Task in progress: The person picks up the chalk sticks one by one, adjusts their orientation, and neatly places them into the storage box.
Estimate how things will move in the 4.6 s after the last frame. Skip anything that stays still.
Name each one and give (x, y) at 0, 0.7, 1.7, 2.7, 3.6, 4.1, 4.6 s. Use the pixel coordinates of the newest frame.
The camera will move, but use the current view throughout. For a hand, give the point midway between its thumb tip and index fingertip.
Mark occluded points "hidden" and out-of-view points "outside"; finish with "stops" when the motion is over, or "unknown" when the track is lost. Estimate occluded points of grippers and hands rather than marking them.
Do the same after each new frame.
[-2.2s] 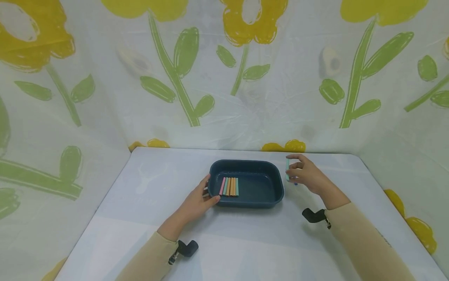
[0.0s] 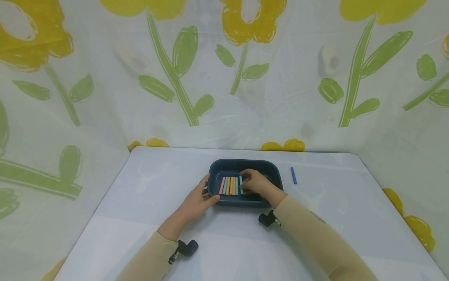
right hand: (239, 181) (239, 182) (256, 168) (287, 166) (293, 170) (291, 172) (293, 174)

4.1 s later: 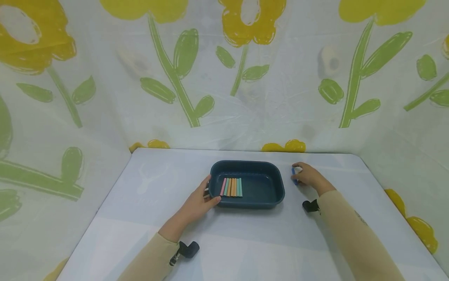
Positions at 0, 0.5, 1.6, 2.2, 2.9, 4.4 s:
blue chalk stick: (295, 176) (295, 176) (285, 172) (265, 174) (252, 179) (243, 187)
right hand: (292, 173) (293, 174) (283, 168) (264, 171) (250, 174) (242, 184)

